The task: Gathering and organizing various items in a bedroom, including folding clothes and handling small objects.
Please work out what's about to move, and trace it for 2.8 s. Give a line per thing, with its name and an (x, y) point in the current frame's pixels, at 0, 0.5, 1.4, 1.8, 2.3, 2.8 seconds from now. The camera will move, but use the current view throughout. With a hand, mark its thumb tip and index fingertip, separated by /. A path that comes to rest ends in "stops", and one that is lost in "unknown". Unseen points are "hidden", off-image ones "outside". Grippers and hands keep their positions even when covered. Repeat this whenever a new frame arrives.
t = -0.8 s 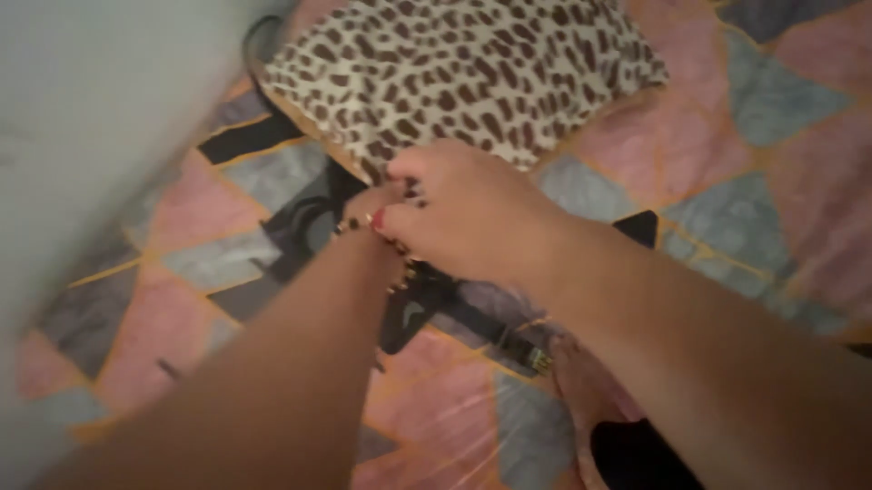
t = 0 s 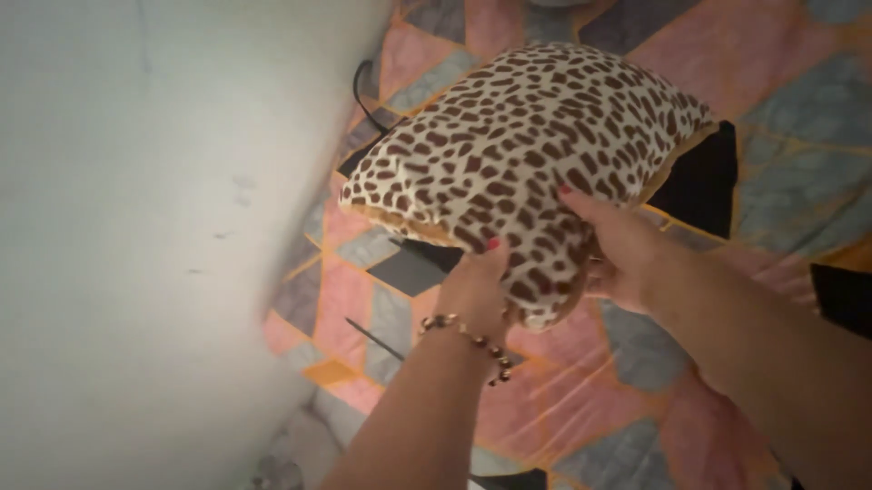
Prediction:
leopard-print pillow: (525, 163) (483, 215) outside outside outside hidden
left hand: (510, 245)/(518, 255) (387, 306)/(414, 281) outside unknown
right hand: (567, 195)/(556, 210) (508, 251)/(495, 239) unknown

